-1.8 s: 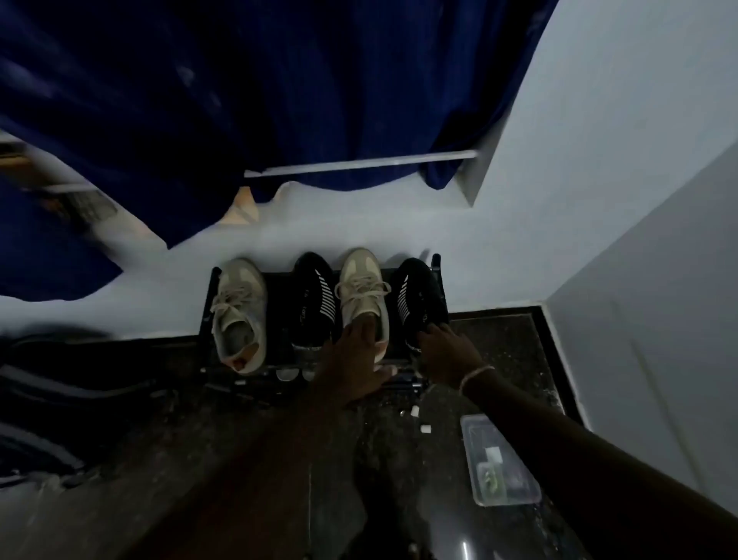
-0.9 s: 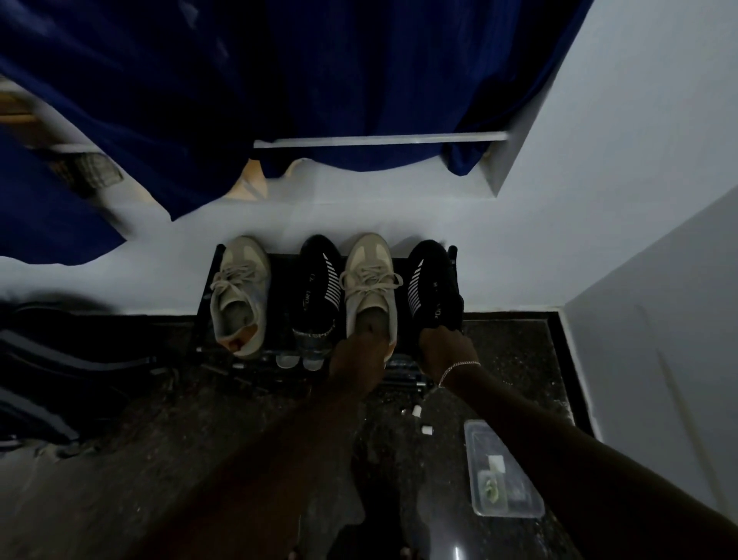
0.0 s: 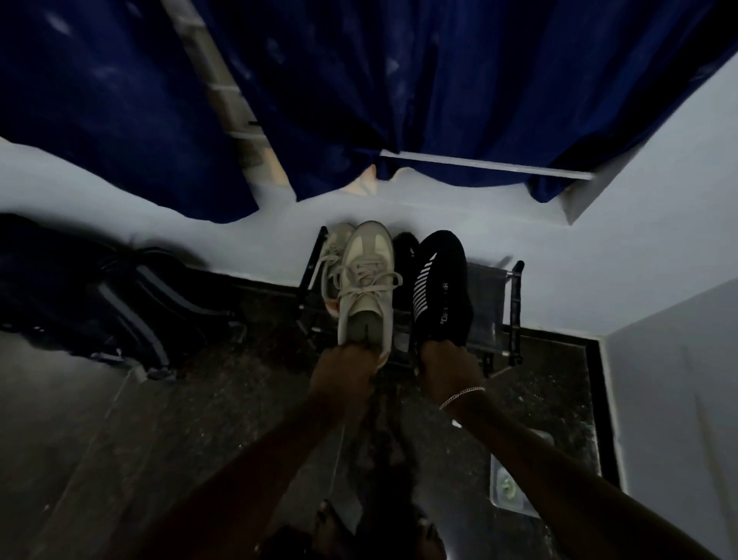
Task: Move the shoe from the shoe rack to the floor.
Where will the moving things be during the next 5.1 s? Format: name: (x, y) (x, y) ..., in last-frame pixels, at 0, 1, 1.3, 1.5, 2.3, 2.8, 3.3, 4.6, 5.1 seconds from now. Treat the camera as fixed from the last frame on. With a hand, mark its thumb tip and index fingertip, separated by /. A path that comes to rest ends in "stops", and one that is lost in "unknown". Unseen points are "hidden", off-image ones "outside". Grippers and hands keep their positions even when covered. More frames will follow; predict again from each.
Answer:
beige lace-up sneaker: (367, 289) (168, 348) (179, 371) (198, 381) (249, 398) (256, 395) (247, 391) stops
black shoe with white stripes: (441, 293) (229, 319) (229, 340) (240, 351) (271, 374) stops
left hand: (373, 373)/(377, 351) (196, 399)/(193, 402) (204, 414)/(203, 411) (221, 418)/(220, 416) (271, 409)/(267, 416) (288, 420)/(283, 415) (275, 414)/(260, 401) (290, 343)/(276, 307) (351, 327)/(345, 287)
right hand: (424, 357)/(425, 359) (231, 381)/(237, 371) (237, 386)/(241, 377) (252, 384)/(253, 380) (284, 396)/(282, 388) (288, 393)/(290, 390) (281, 396)/(276, 375) (309, 338)/(314, 302) (372, 325)/(386, 289)

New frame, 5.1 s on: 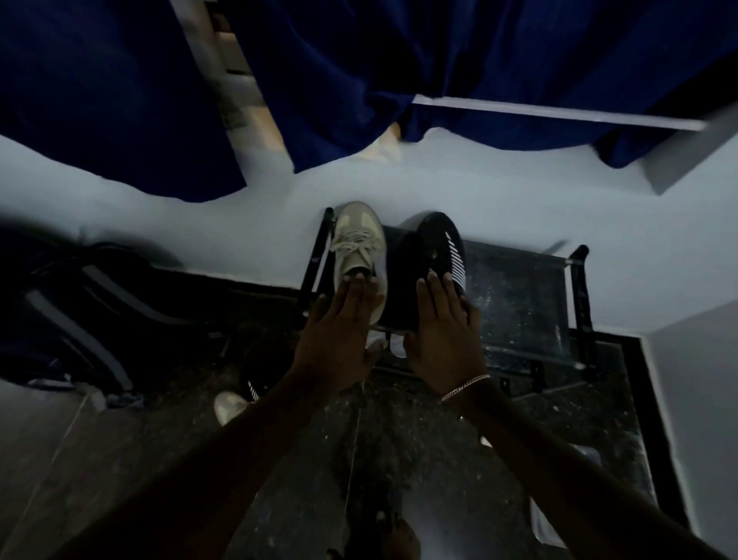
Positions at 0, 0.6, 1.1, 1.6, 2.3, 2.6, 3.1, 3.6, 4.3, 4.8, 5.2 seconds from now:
beige lace-up sneaker: (359, 256) (360, 257) (363, 255) (357, 263) (267, 293) (190, 333) (101, 458) (154, 519) (211, 506) (217, 506) (204, 516)
black shoe with white stripes: (442, 261) (442, 261) (443, 263) (443, 261) (351, 271) (251, 291) (118, 397) (154, 467) (200, 469) (205, 469) (190, 466)
left hand: (383, 341)/(372, 284) (373, 323)/(368, 296) (375, 321)/(378, 296) (369, 346)/(377, 330) (281, 420)/(278, 386) (197, 450)/(197, 418) (115, 536)/(112, 522) (174, 546)/(168, 547) (225, 526)/(221, 531) (238, 522)/(228, 528) (205, 514)/(184, 506)
right hand: (412, 336)/(428, 285) (426, 326)/(428, 314) (423, 329)/(426, 317) (428, 342)/(427, 330) (345, 384)/(344, 364) (270, 417)/(271, 406) (160, 472)/(165, 459) (192, 496)/(189, 489) (226, 491)/(229, 486) (242, 495)/(241, 484) (228, 492)/(214, 464)

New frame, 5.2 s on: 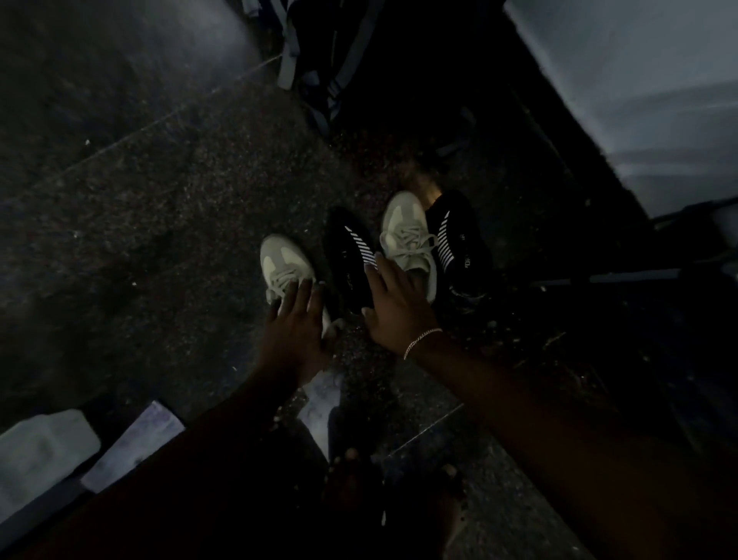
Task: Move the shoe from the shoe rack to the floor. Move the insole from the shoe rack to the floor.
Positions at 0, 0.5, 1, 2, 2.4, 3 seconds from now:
left hand: (339, 318)/(318, 282) (424, 300)/(404, 228) (616, 352)/(623, 242) outside outside outside
right hand: (369, 316)/(376, 269) (460, 311)/(481, 243) (652, 372)/outside outside outside outside

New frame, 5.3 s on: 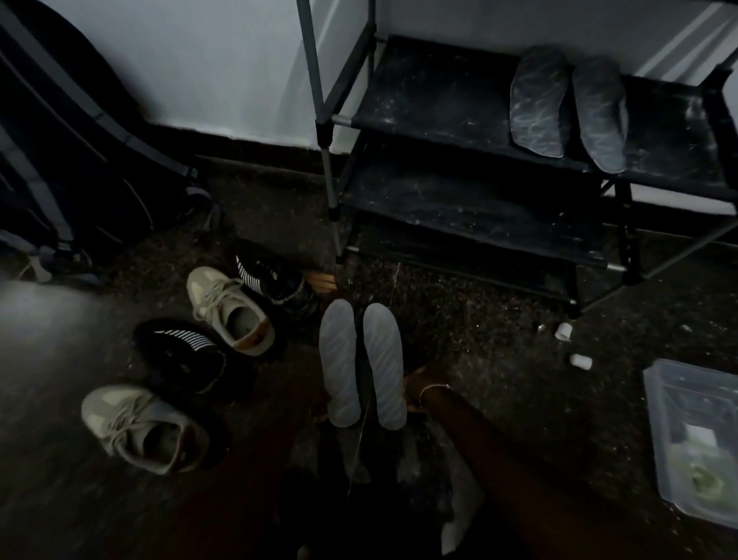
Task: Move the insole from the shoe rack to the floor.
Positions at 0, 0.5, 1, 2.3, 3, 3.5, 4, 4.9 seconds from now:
dark gray patterned insole: (540, 102) (540, 102) (540, 102) (540, 102) (546, 103) (551, 97) (492, 203) hidden
gray patterned insole: (601, 115) (601, 115) (601, 115) (601, 115) (595, 116) (601, 114) (548, 214) hidden

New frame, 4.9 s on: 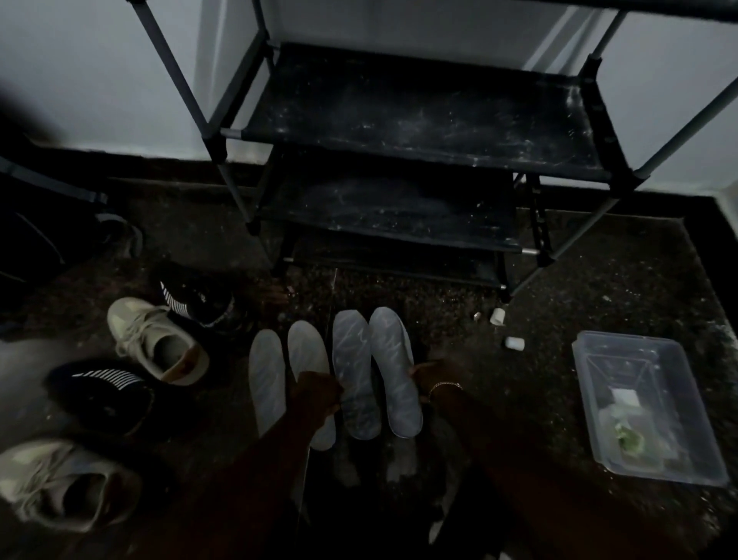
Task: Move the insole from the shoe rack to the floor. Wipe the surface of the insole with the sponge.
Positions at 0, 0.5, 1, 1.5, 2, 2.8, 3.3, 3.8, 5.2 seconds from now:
small yellow-green sponge: (630, 440) (630, 440) (630, 440) (630, 440) (630, 440) (630, 440) (622, 429) (630, 413) (291, 419)

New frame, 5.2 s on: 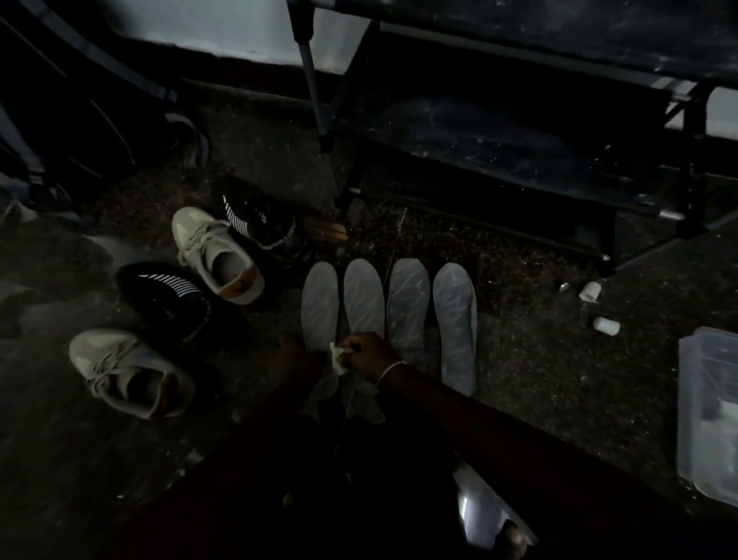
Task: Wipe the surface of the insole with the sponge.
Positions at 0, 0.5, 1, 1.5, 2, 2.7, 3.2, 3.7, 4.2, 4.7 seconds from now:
light gray insole: (319, 323) (322, 327) (393, 265) (491, 201) (627, 105) (642, 92) (640, 79) (647, 78) (673, 81) (655, 78)
small yellow-green sponge: (339, 358) (344, 353) (414, 296) (525, 242) (684, 202) outside (694, 326) (707, 368) outside (723, 463)
right hand: (341, 360)/(343, 356) (352, 357)/(349, 351) (417, 293)/(416, 292) (543, 240)/(524, 233) (718, 196)/(693, 186) outside (714, 369)/(688, 299) (731, 389)/(703, 342) outside (728, 471)/(715, 459)

